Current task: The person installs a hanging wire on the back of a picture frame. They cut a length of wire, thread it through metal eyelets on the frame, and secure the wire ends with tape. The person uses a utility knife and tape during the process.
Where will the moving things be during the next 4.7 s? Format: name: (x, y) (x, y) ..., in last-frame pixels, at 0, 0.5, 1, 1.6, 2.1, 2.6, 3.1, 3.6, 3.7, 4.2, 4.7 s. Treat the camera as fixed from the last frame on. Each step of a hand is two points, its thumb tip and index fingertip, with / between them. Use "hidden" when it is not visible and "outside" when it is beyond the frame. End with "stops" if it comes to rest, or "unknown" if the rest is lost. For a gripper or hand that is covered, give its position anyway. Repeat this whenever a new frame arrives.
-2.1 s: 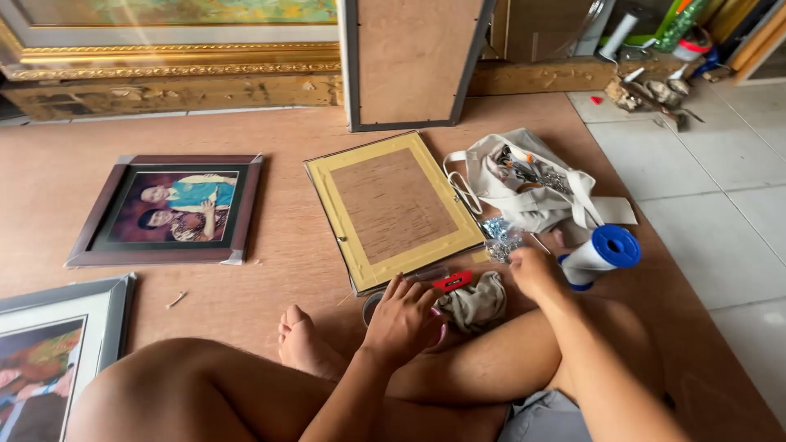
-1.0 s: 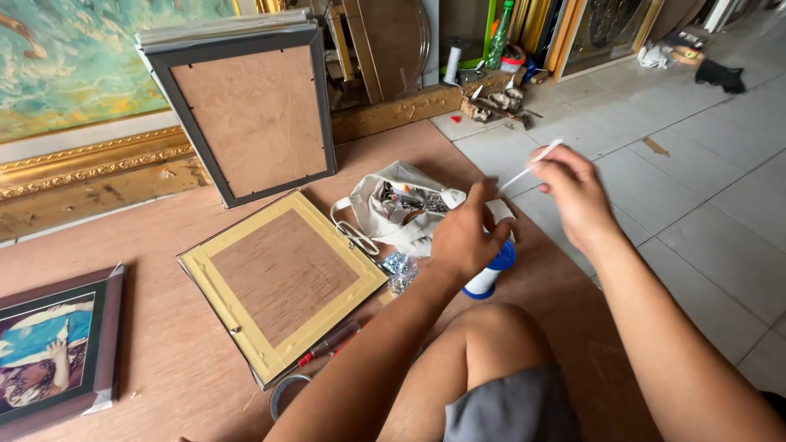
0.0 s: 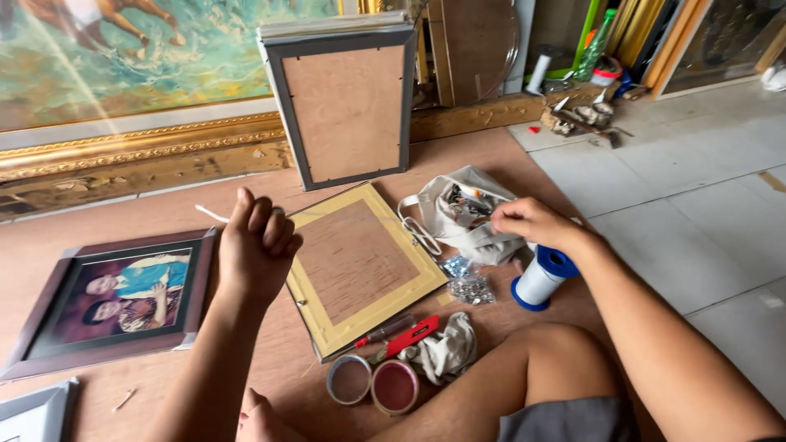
white hanging cord: (368, 221) (380, 216) (386, 252) (581, 201) (524, 111) (413, 241) (312, 297) (296, 296) (295, 296) (293, 298) (296, 289)
red utility knife: (410, 336) (410, 336) (410, 336) (410, 336) (410, 336) (410, 336) (410, 336) (410, 336) (396, 343) (400, 343) (436, 312)
left hand: (241, 189)/(251, 228) (230, 259)/(251, 265) (281, 254)/(270, 248) (597, 193)/(569, 167) (445, 6)/(461, 20) (232, 235)/(239, 240) (436, 268)/(434, 282) (372, 265)/(373, 278) (376, 262)/(378, 274) (385, 257)/(384, 268) (400, 234)/(399, 241)
right hand: (492, 222)/(490, 229) (508, 173)/(506, 170) (490, 201)/(492, 198) (585, 151)/(582, 160) (558, 181)/(547, 187) (480, 239)/(478, 237) (433, 284)/(435, 260) (409, 335)/(398, 324) (411, 332)/(401, 319) (421, 344)/(416, 330) (435, 294)/(418, 304)

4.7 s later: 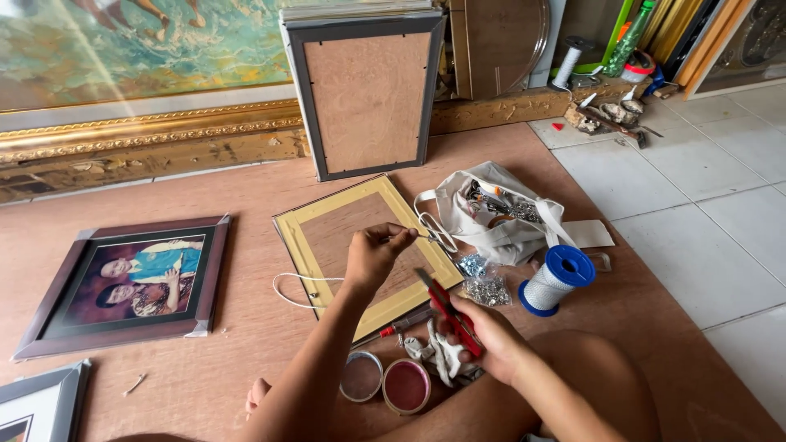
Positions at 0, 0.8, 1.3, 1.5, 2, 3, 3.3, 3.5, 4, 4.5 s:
white hanging cord: (307, 285) (435, 278) (463, 263) (438, 269) (366, 283) (379, 287) (366, 310) (365, 310) (390, 292) (387, 293)
red utility knife: (452, 317) (509, 238) (551, 245) (489, 241) (404, 275) (407, 266) (403, 268) (401, 269) (404, 256) (402, 258)
left hand: (416, 232)/(414, 239) (492, 229)/(493, 237) (461, 233)/(461, 244) (434, 227)/(435, 238) (361, 275)/(362, 275) (382, 269)/(381, 272) (380, 280)/(378, 284) (383, 283)/(377, 289) (381, 277)/(385, 263) (375, 271)/(378, 273)
right hand: (449, 296)/(431, 306) (518, 249)/(502, 243) (539, 219)/(538, 229) (465, 227)/(469, 234) (378, 278)/(379, 270) (385, 264)/(383, 266) (379, 270)/(378, 272) (378, 274)/(377, 274) (381, 270)/(390, 274) (380, 271)/(391, 275)

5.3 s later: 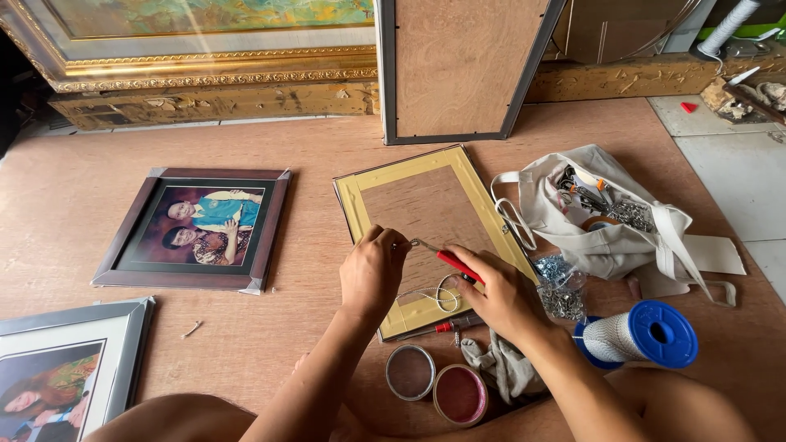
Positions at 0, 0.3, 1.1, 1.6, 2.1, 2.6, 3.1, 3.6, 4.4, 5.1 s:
white hanging cord: (442, 292) (442, 293) (440, 294) (440, 293) (433, 291) (424, 275) (421, 276) (415, 278) (421, 271) (419, 270)
red utility knife: (454, 263) (449, 265) (448, 266) (451, 267) (482, 249) (476, 258) (493, 253) (463, 307) (465, 345) (465, 345)
left hand: (408, 247)/(406, 251) (407, 246)/(404, 249) (417, 252)/(407, 257) (421, 252)/(413, 256) (392, 235)/(394, 236) (436, 258)/(437, 256) (433, 259)/(435, 256) (415, 252)/(418, 258) (440, 267)/(428, 280) (438, 270)/(429, 279)
right hand: (455, 274)/(449, 250) (451, 274)/(443, 251) (446, 281)/(447, 254) (445, 281)/(447, 252) (485, 259)/(484, 248) (457, 258)/(457, 264) (465, 249)/(463, 243) (465, 327)/(477, 328) (442, 261)/(443, 257) (484, 238)/(482, 252)

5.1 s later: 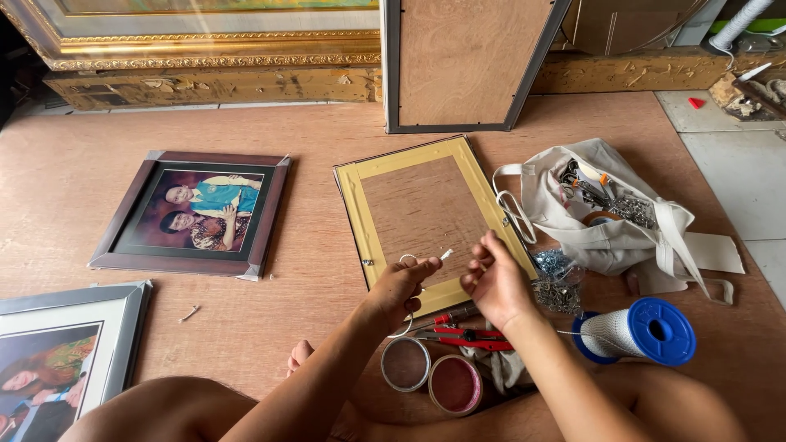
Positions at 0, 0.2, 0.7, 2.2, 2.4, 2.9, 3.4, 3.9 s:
white hanging cord: (420, 263) (419, 273) (423, 279) (424, 273) (423, 274) (428, 268) (409, 289) (404, 292)
left hand: (439, 263)/(430, 272) (435, 259)/(433, 266) (441, 267)/(440, 267) (439, 264)/(438, 258) (444, 264)/(442, 257) (444, 263)/(439, 259) (430, 253)/(425, 246) (373, 261)/(374, 262)
right hand: (486, 232)/(484, 245) (483, 236)/(481, 253) (442, 260)/(448, 274) (447, 254)/(444, 255) (440, 258)/(441, 254) (447, 256)/(458, 237) (450, 251)/(444, 246) (403, 235)/(399, 231)

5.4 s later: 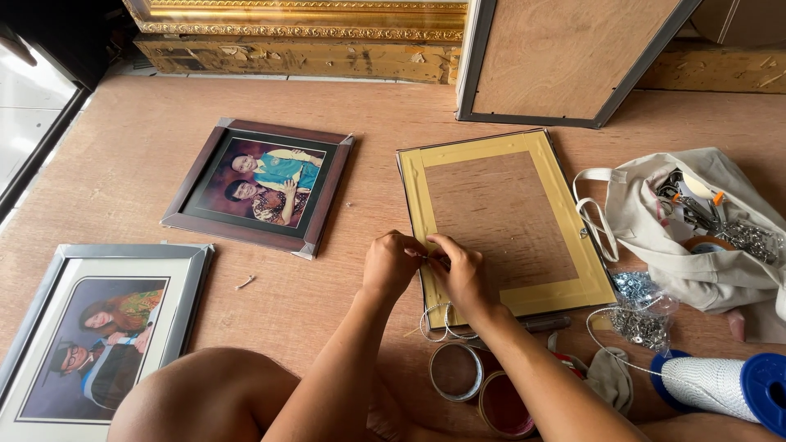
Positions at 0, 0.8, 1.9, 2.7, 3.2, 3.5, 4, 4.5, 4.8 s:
white hanging cord: (440, 313) (440, 309) (464, 273) (538, 267) (530, 273) (533, 273) (531, 271) (527, 272) (509, 276)
left hand: (419, 260)/(424, 253) (412, 258)/(412, 259) (446, 219)/(445, 215) (514, 265)/(518, 261) (515, 257)/(517, 258) (520, 261)/(521, 258) (522, 268)/(523, 260) (522, 276)/(522, 262) (502, 256)/(512, 224)
right hand: (433, 261)/(424, 237) (435, 261)/(426, 237) (501, 283)/(504, 284) (586, 260)/(582, 234) (532, 268)/(545, 231) (535, 265)/(547, 235) (528, 262)/(541, 232) (525, 267)/(538, 246) (551, 259)/(579, 242)

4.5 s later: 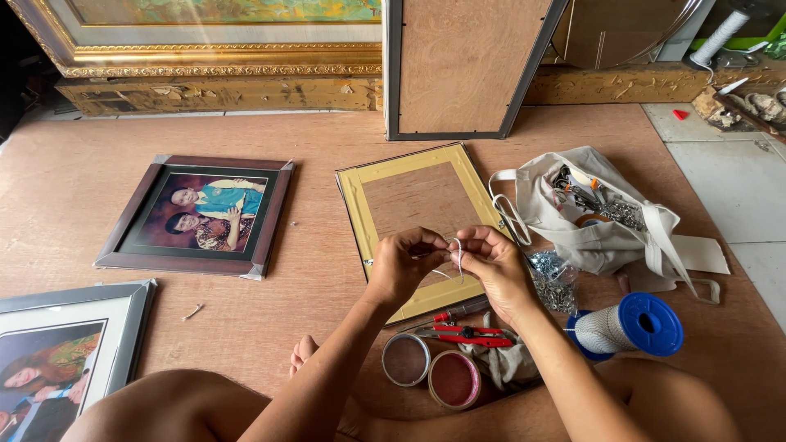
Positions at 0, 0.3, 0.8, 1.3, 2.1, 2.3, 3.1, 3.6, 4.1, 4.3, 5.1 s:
white hanging cord: (454, 255) (438, 259) (467, 213) (429, 211) (367, 238) (367, 238) (367, 239) (381, 248) (385, 247) stops
picture frame with yellow-taped back: (431, 228) (431, 228) (431, 228) (413, 223) (402, 227) stops
left hand: (450, 258)/(448, 246) (429, 241)/(434, 213) (376, 204)/(379, 225) (332, 192)/(335, 209) (442, 250)/(444, 252) (442, 251)/(446, 248) (441, 254)/(435, 258) (452, 239)/(457, 230) (472, 233)/(467, 238) (471, 234)/(465, 240) (473, 233)/(472, 240)
right hand: (453, 252)/(462, 233) (472, 241)/(490, 223) (570, 203)/(602, 205) (516, 217)/(541, 215) (461, 240)/(468, 225) (446, 249)/(443, 229) (435, 260)/(441, 244) (481, 240)/(481, 242) (486, 229)/(490, 239) (488, 231)/(490, 238) (494, 235)/(494, 237)

